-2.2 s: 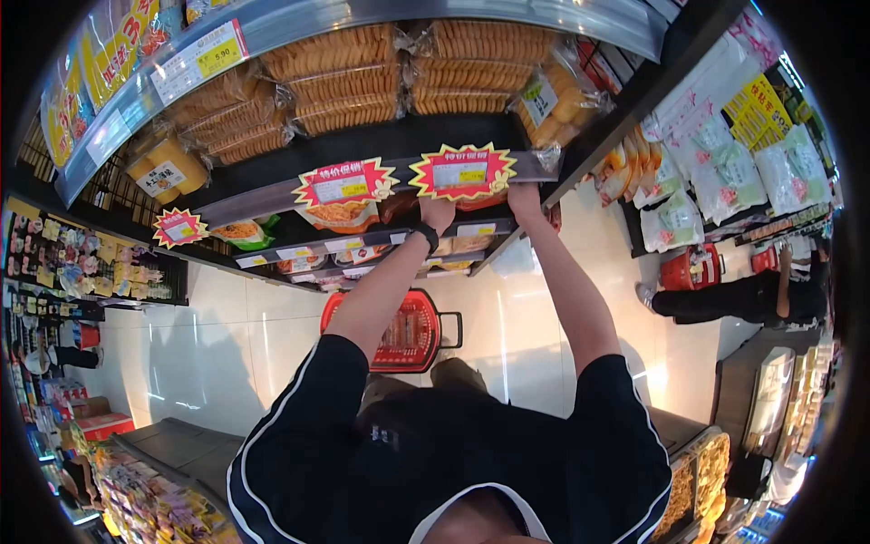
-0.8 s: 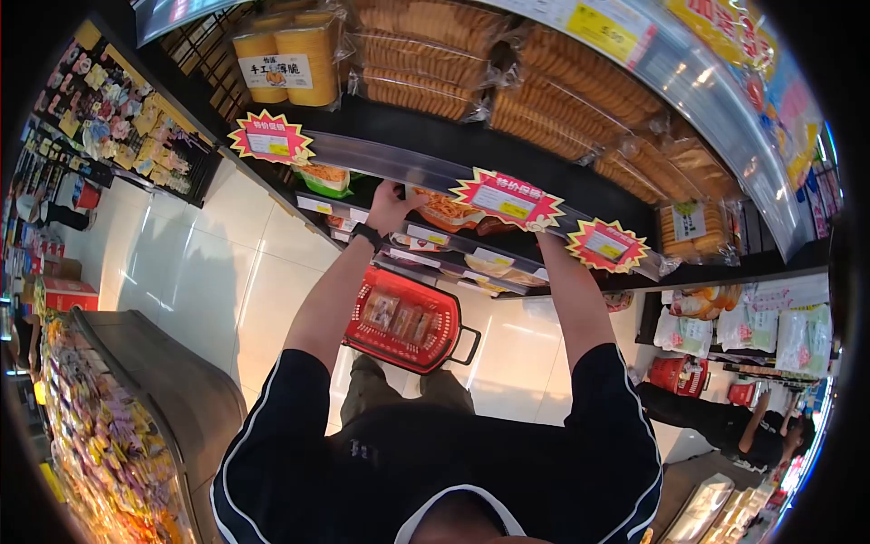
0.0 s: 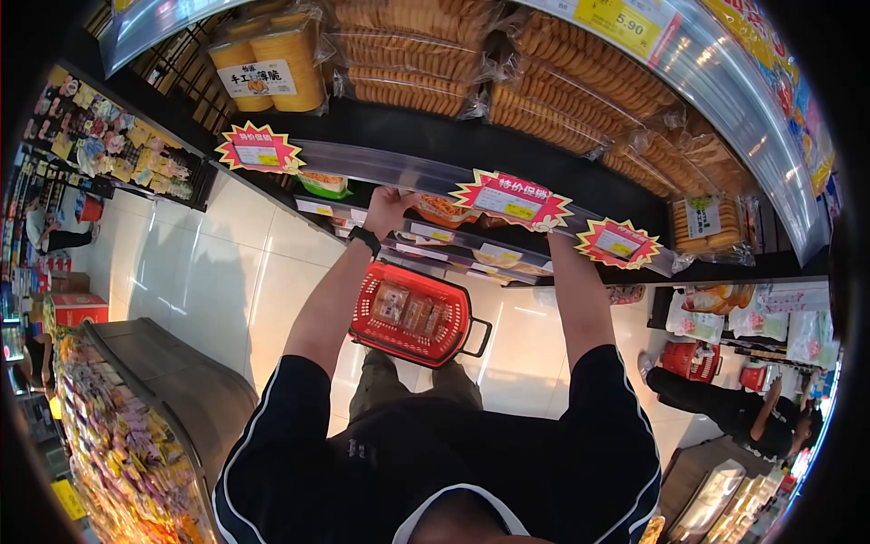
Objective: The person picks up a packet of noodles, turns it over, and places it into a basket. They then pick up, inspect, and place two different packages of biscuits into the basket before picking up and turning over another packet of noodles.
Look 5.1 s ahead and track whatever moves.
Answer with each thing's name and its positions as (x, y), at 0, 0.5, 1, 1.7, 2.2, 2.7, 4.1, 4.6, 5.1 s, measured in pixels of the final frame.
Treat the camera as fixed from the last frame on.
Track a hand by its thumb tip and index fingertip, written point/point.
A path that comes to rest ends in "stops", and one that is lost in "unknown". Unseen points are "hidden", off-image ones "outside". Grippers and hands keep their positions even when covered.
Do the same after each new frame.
left hand: (417, 194)/(420, 189) (417, 197)/(420, 193) (410, 203)/(413, 196) (408, 206)/(411, 199) (407, 203)/(406, 192) (408, 208)/(407, 198) (354, 387)/(349, 382) (380, 387)/(379, 380) (371, 390)/(367, 383)
right hand: (525, 196)/(532, 189) (523, 196)/(530, 189) (490, 183)/(500, 175) (485, 191)/(496, 181) (481, 202)/(492, 188) (478, 199)/(486, 192) (523, 297)/(526, 288) (554, 242)/(551, 239) (552, 242)/(549, 239)

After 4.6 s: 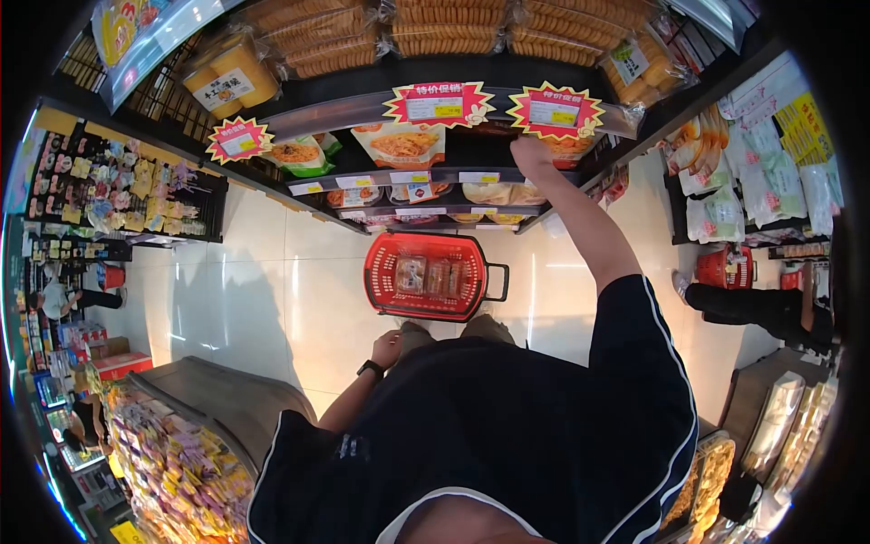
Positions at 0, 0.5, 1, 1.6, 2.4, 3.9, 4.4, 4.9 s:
biscuit pack with green-marked label: (451, 280) (451, 280) (451, 280) (451, 280) (451, 273) (402, 349) (397, 343) (391, 341)
brown biscuit pack with grey-white label: (435, 277) (435, 277) (435, 277) (435, 277) (435, 277) (444, 274) (439, 270) (456, 288)
left hand: (401, 338)/(400, 333) (394, 345)/(391, 340) (403, 348)/(401, 345) (381, 345)/(381, 346) (401, 358)/(390, 346) (392, 355)/(397, 349) (387, 351)/(391, 345) (373, 345)/(386, 337)
right hand: (521, 151)/(520, 150) (518, 150)/(516, 150) (508, 154)/(500, 145) (487, 344)/(491, 346) (434, 284)/(452, 282) (447, 277)/(460, 274) (433, 273)/(449, 271) (458, 294)/(476, 291)

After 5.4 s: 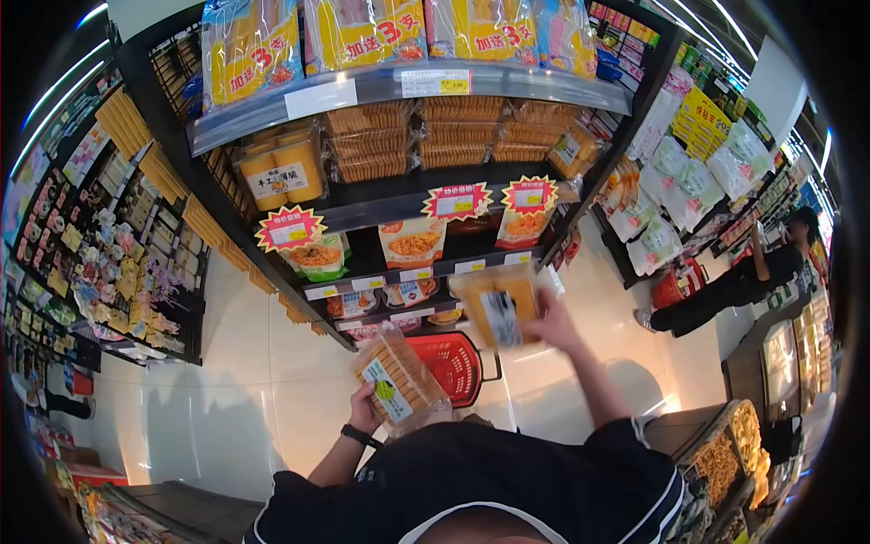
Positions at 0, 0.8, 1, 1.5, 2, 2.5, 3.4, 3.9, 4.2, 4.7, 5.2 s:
biscuit pack with green-marked label: (398, 382) (365, 392) (368, 391) (383, 390) (379, 398) (390, 393) (390, 389) (389, 387) (389, 388) (403, 353) (522, 282)
brown biscuit pack with grey-white label: (498, 307) (453, 150) (455, 157) (453, 157) (452, 157) (453, 154) (447, 155) (445, 161) (454, 160) (463, 162) (475, 164)
left hand: (372, 384)/(385, 372) (342, 401)/(352, 386) (345, 403)/(354, 387) (357, 399)/(367, 384) (355, 409)/(363, 393) (367, 408)/(374, 391) unknown
right hand: (517, 325)/(524, 292) (473, 158)/(449, 115) (475, 161)/(447, 121) (469, 158)/(445, 120) (461, 164)/(445, 120) (463, 161)/(443, 115) (460, 159)/(443, 122) (457, 163)/(436, 132) (463, 162)/(444, 127) (482, 171)/(487, 129) (550, 274)/(537, 244)

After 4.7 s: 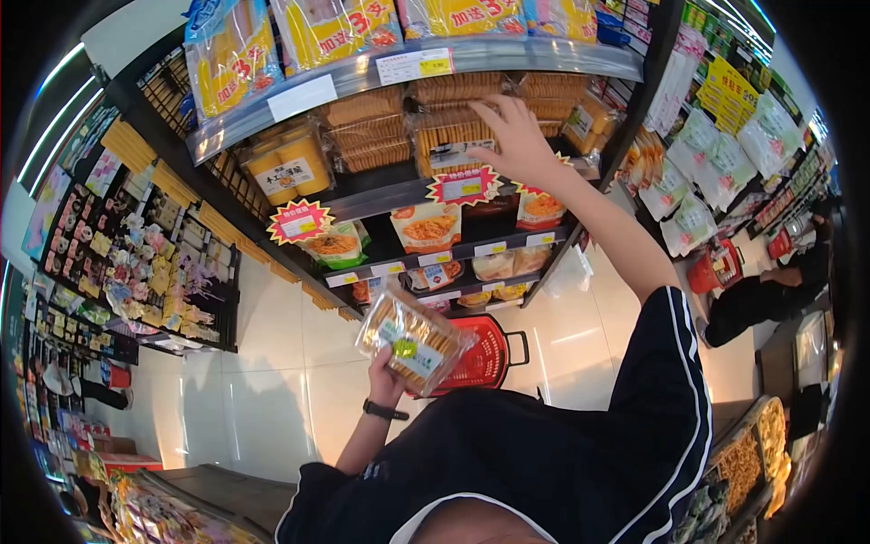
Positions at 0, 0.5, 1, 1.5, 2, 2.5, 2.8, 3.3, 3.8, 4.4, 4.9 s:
biscuit pack with green-marked label: (413, 340) (528, 268) (563, 124) (550, 116) (541, 132) stops
left hand: (386, 347)/(396, 332) (508, 275)/(503, 251) (463, 184)/(420, 157) (448, 163)/(420, 141) (447, 162)/(423, 147) (439, 158)/(417, 144) (452, 160)/(423, 145) (437, 320)/(428, 310) (445, 438)/(425, 435) (431, 432)/(407, 437) (436, 428)/(410, 436)
right hand: (476, 152)/(477, 107) (547, 261)/(539, 228) (583, 129)/(569, 89) (562, 127)/(546, 88) (551, 130)/(530, 99) (550, 135)/(542, 104) (561, 135)/(558, 104) (567, 339)/(568, 338) (500, 380)/(500, 380) (441, 368)/(441, 369) (426, 362)/(427, 364)

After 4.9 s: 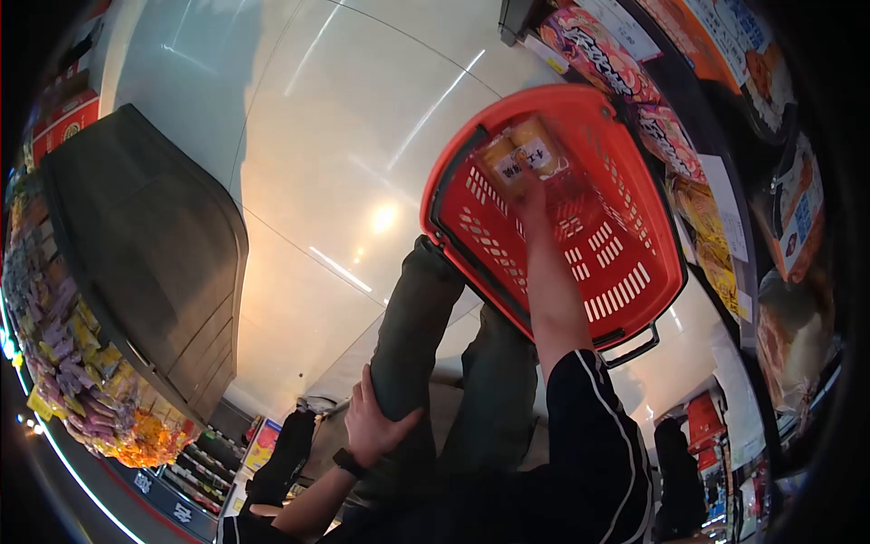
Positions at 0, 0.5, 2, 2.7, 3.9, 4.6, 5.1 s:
yellow biscuit pack with white label: (521, 158) (526, 141) hidden hidden hidden hidden hidden

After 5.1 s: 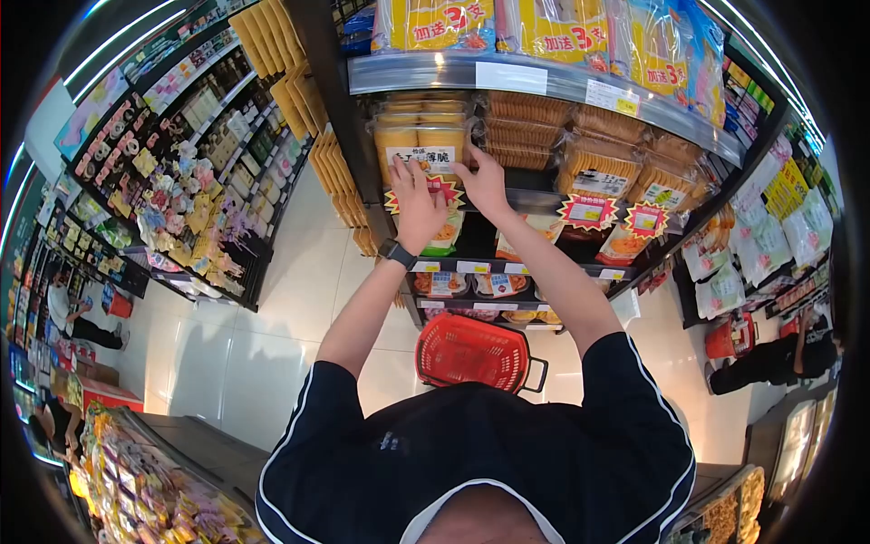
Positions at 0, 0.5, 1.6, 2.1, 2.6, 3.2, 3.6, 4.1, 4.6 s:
left hand: (439, 194)/(412, 160) (456, 404)/(457, 396) (423, 430)/(418, 428) (466, 381)/(467, 383) (510, 457)/(510, 456) (530, 407)/(525, 410) (619, 352)/(618, 344) (532, 403)/(527, 405) (570, 332)/(568, 332)
right hand: (457, 163)/(468, 145) (536, 428)/(541, 426) (568, 449)/(569, 449) (552, 412)/(553, 413) (625, 428)/(622, 441) (619, 393)/(622, 407) (696, 213)/(701, 198) (681, 194)/(682, 163) (681, 195)/(688, 172)

